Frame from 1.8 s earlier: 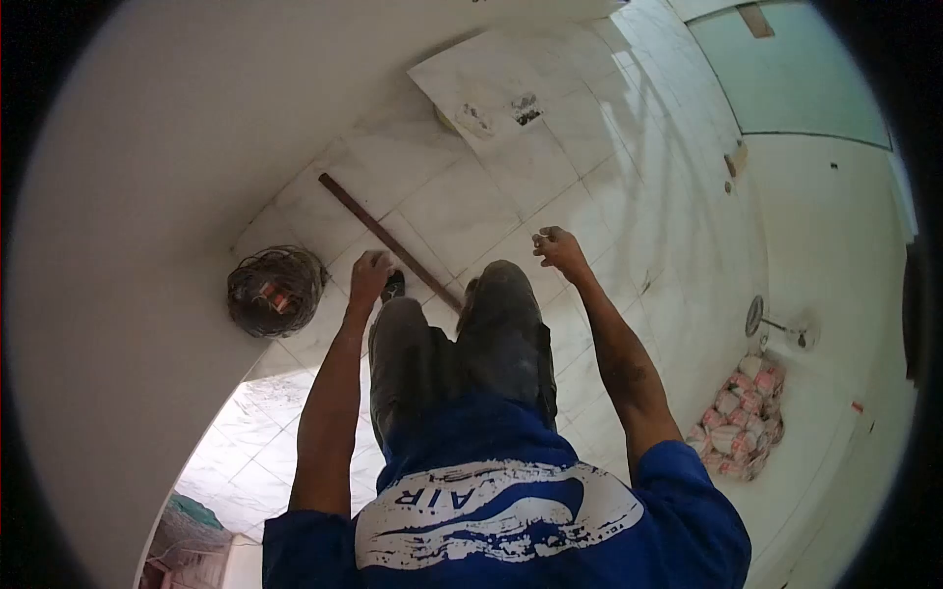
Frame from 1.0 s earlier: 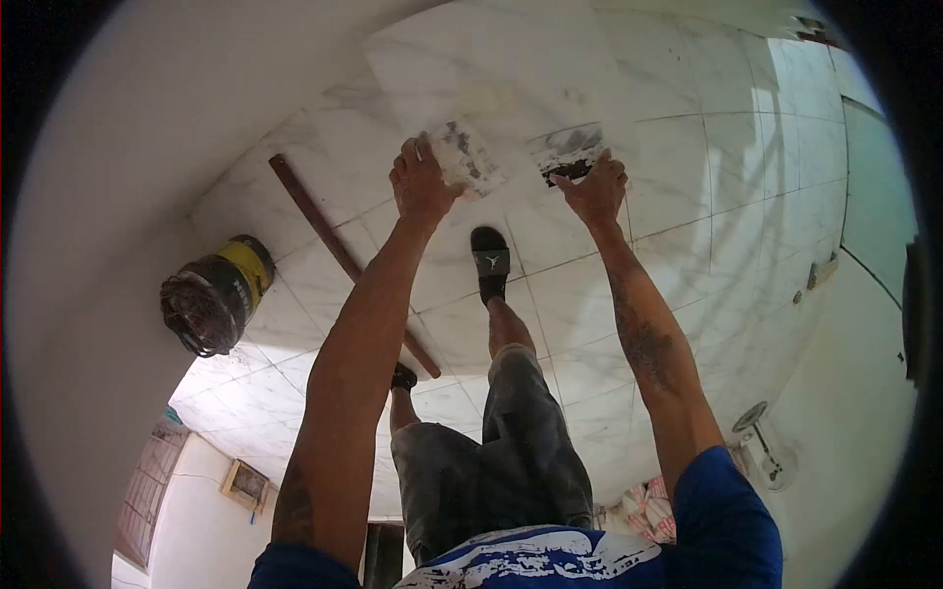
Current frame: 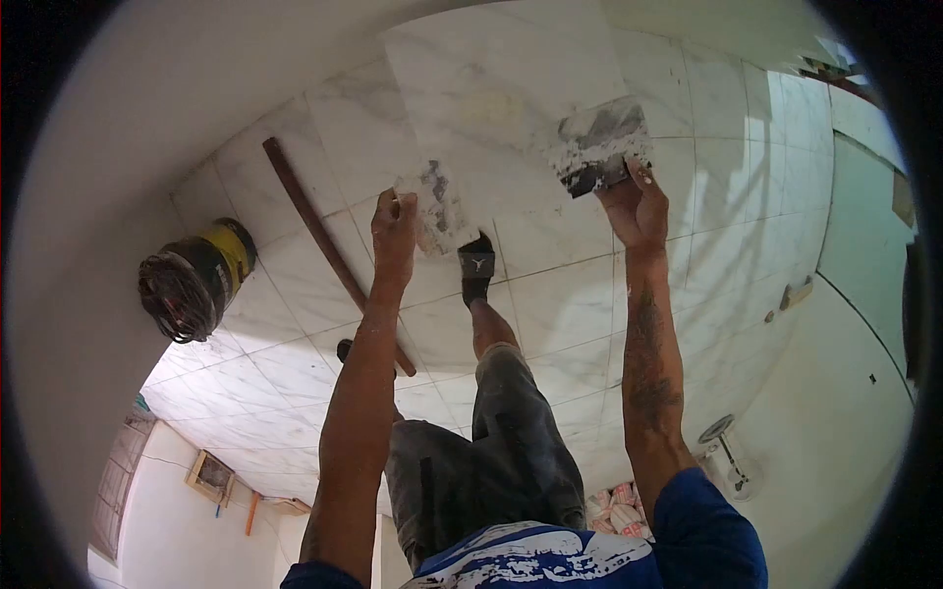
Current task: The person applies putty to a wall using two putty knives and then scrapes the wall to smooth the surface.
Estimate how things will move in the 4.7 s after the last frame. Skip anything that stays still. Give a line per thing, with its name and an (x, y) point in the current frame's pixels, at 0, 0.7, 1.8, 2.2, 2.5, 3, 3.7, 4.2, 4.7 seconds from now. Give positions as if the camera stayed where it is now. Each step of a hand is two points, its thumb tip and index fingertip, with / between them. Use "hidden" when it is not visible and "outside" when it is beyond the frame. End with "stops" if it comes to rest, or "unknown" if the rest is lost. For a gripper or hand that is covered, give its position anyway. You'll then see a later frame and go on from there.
wide putty-covered metal scraper blade: (436, 206) (416, 263) (416, 297) (403, 299) (388, 262) (220, 433) (210, 575) (199, 534) (212, 516)
putty knife with black grip: (601, 144) (522, 138) (538, 179) (504, 131) (503, 135) outside (186, 527) (156, 462) (172, 502)
left hand: (413, 199)/(412, 194) (385, 248)/(392, 239) (384, 288)/(389, 280) (373, 291)/(380, 280) (356, 253)/(361, 247) (186, 473)/(193, 441) (210, 585)/(202, 576) (206, 546)/(200, 539) (213, 531)/(208, 522)
right hand: (634, 168)/(627, 151) (520, 164)/(504, 141) (546, 203)/(556, 182) (501, 158)/(517, 138) (521, 142)/(523, 138) outside/(211, 585) (196, 538)/(188, 532) (155, 471)/(153, 467) (173, 505)/(171, 508)

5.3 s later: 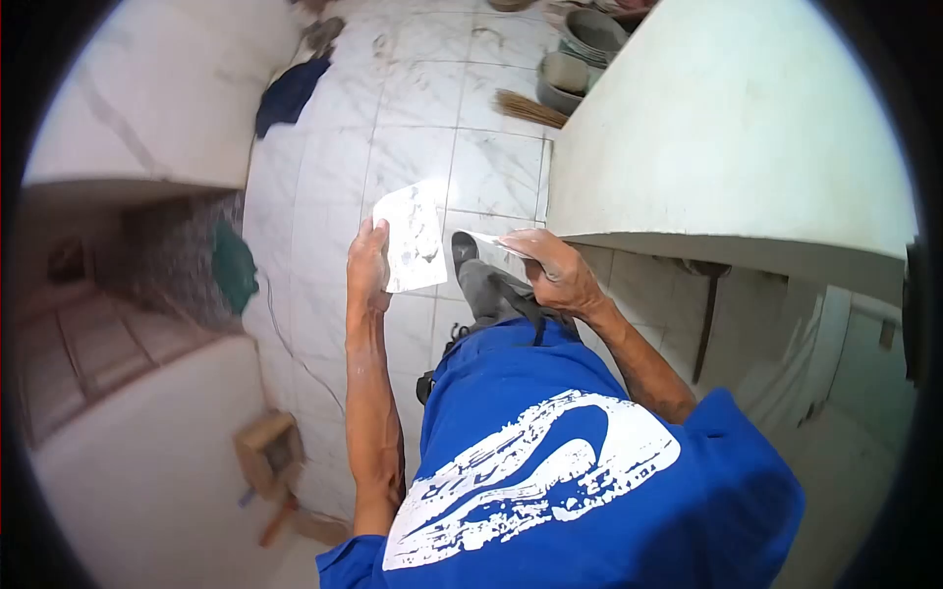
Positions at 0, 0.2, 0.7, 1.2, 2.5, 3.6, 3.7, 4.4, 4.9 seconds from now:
wide putty-covered metal scraper blade: (411, 236) (466, 302) (426, 293) (424, 263) (481, 246) (516, 251) stops
putty knife with black grip: (498, 244) (570, 368) (431, 383) (398, 311) (449, 296) (509, 281) (513, 279) (501, 279) (511, 281)
left hand: (386, 229)/(397, 217) (456, 280)/(465, 267) (447, 271)/(454, 276) (450, 282)/(452, 287) (490, 260)/(487, 263) (523, 264)/(530, 272) (523, 264)/(528, 273) (516, 266)/(523, 272) (523, 260)/(531, 266)
right hand: (533, 267)/(511, 249) (587, 390)/(579, 374) (433, 405)/(434, 388) (372, 326)/(386, 307) (442, 298)/(447, 297) (509, 283)/(508, 280) (515, 283)/(512, 281) (497, 283)/(498, 280) (509, 285)/(512, 283)

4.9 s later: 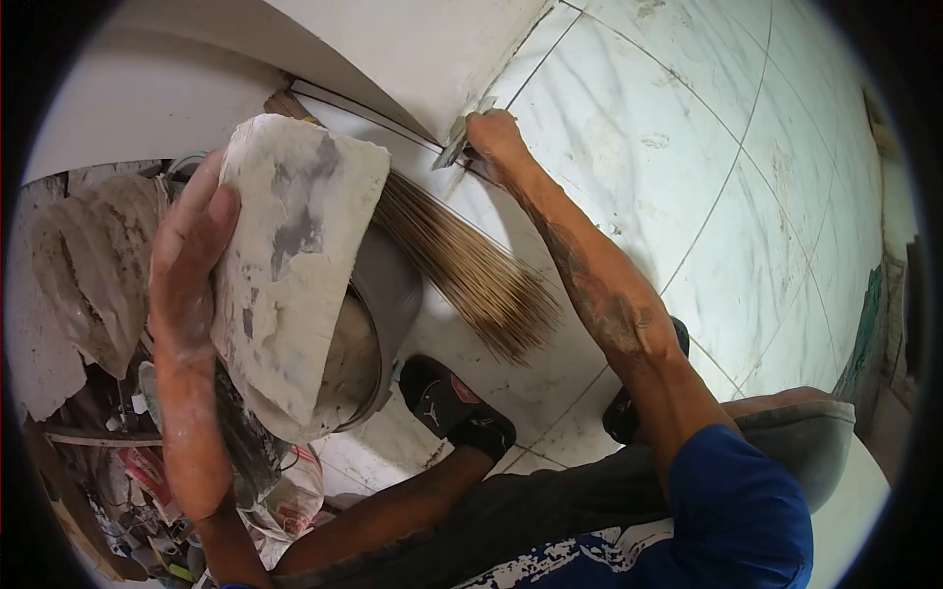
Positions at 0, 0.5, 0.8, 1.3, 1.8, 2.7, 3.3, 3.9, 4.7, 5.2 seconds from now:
wide putty-covered metal scraper blade: (298, 253) (316, 239) (308, 241) (320, 239) (312, 251) (321, 246) (394, 196) (370, 169) (345, 175) (348, 185)
putty knife with black grip: (461, 134) (502, 125) (473, 114) (505, 120) (463, 123) (467, 124) (506, 100) (523, 69) (512, 103) (462, 120)
left hand: (215, 180)/(253, 145) (243, 163)/(271, 130) (233, 174)/(270, 137) (243, 164)/(280, 132) (236, 180)/(271, 139) (251, 175)/(283, 139) (326, 78)/(357, 65) (281, 75)/(324, 58) (267, 90)/(295, 75) (268, 103)/(292, 85)
right hand: (466, 123)/(461, 130) (515, 118)/(513, 126) (482, 100)/(486, 109) (522, 105)/(515, 113) (472, 107)/(468, 113) (476, 110)/(475, 117) (516, 91)/(511, 95) (538, 62)/(533, 68) (524, 91)/(520, 100) (462, 106)/(471, 117)

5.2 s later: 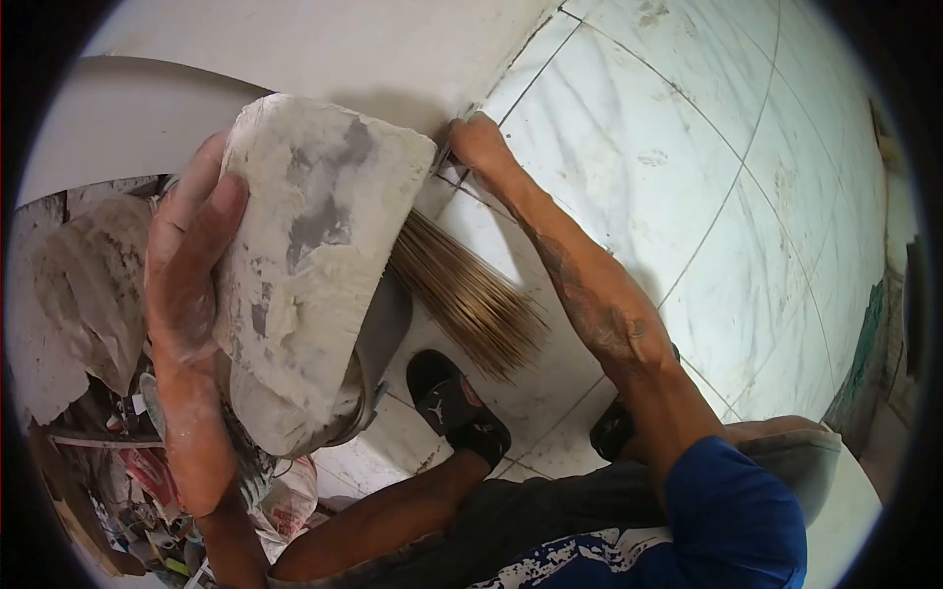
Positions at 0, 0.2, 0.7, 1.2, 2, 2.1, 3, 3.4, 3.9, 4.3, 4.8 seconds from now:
wide putty-covered metal scraper blade: (317, 243) (325, 230) (320, 237) (318, 220) (338, 217) (339, 206) (341, 237) (363, 246) (398, 253) (447, 221) (432, 178)
putty knife with black grip: (452, 138) (470, 127) (462, 151) (498, 118) (477, 96) (501, 94) (481, 99) (502, 118) (494, 82) (609, 65) (556, 216)
left hand: (227, 181)/(262, 133) (234, 158)/(279, 116) (226, 174)/(268, 126) (224, 149)/(273, 104) (253, 140)/(296, 103) (258, 128)/(304, 93) (252, 153)/(295, 116) (316, 176)/(340, 152) (360, 183)/(387, 169) (425, 151)/(447, 156) (419, 81)/(464, 93)
right hand: (452, 125)/(462, 135) (481, 111)/(478, 124) (465, 141)/(468, 149) (515, 109)/(513, 119) (489, 79)/(480, 85) (514, 84)/(505, 94) (490, 83)/(486, 96) (515, 105)/(508, 112) (508, 59)/(503, 73) (631, 76)/(616, 80) (591, 230)/(497, 189)

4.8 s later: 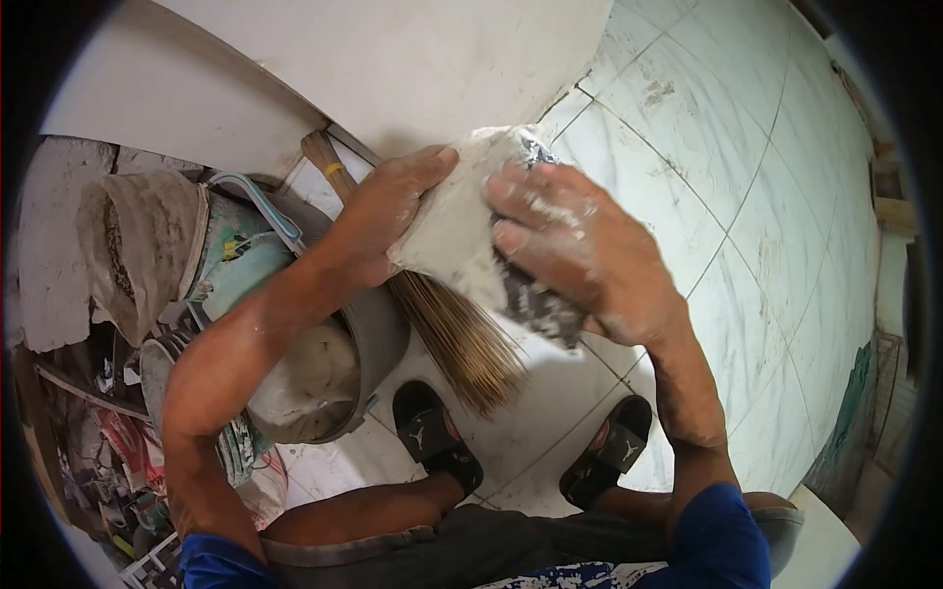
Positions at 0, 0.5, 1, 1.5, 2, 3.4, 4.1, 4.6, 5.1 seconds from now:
wide putty-covered metal scraper blade: (449, 221) (479, 188) (508, 199) (519, 199) (527, 230) (475, 265) (466, 277) (460, 291) (454, 300)
putty knife with black grip: (528, 250) (608, 189) (601, 160) (558, 206) (574, 243) (555, 130) (575, 107) (568, 151) (527, 135)
left hand: (452, 149)/(482, 161) (441, 125)/(468, 131) (486, 139)/(497, 137) (515, 146)/(500, 141) (525, 193)/(522, 202) (442, 257)/(461, 222) (425, 268)/(447, 230) (422, 272)/(443, 239) (423, 279)/(443, 252)
right hand: (552, 263)/(492, 228) (643, 212)/(612, 176) (639, 209)/(607, 162) (604, 234)/(577, 210) (606, 254)/(591, 246) (566, 123)/(566, 124) (590, 96)/(586, 99) (577, 142)/(578, 149) (537, 121)/(531, 123)

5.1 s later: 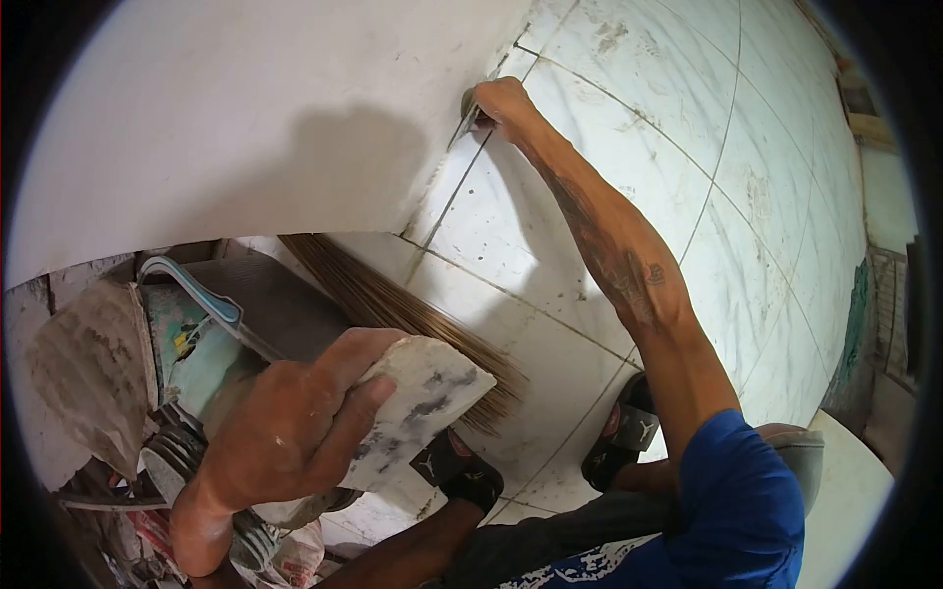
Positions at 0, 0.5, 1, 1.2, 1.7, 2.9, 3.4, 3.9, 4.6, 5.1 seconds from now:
wide putty-covered metal scraper blade: (415, 403) (436, 411) (441, 423) (454, 415) (431, 425) (439, 405) (428, 406) (413, 398) (431, 398) (422, 405)
putty knife with black grip: (469, 116) (495, 129) (454, 118) (493, 106) (454, 132) (513, 90) (503, 58) (498, 64) (516, 72) (528, 47)
left hand: (372, 388)/(387, 343) (388, 395)/(403, 347) (388, 408)/(401, 361) (403, 400)/(418, 351) (383, 409)/(396, 366) (391, 388)/(404, 340) (387, 385)/(401, 348) (371, 375)/(388, 346) (386, 375)/(405, 341) (371, 388)/(386, 351)
right hand: (477, 98)/(471, 101) (509, 115)/(506, 121) (459, 99)/(458, 110) (511, 91)/(506, 100) (459, 113)/(456, 124) (527, 76)/(527, 89) (516, 35)/(511, 44) (502, 42)/(499, 51) (529, 51)/(518, 61) (547, 28)/(537, 36)

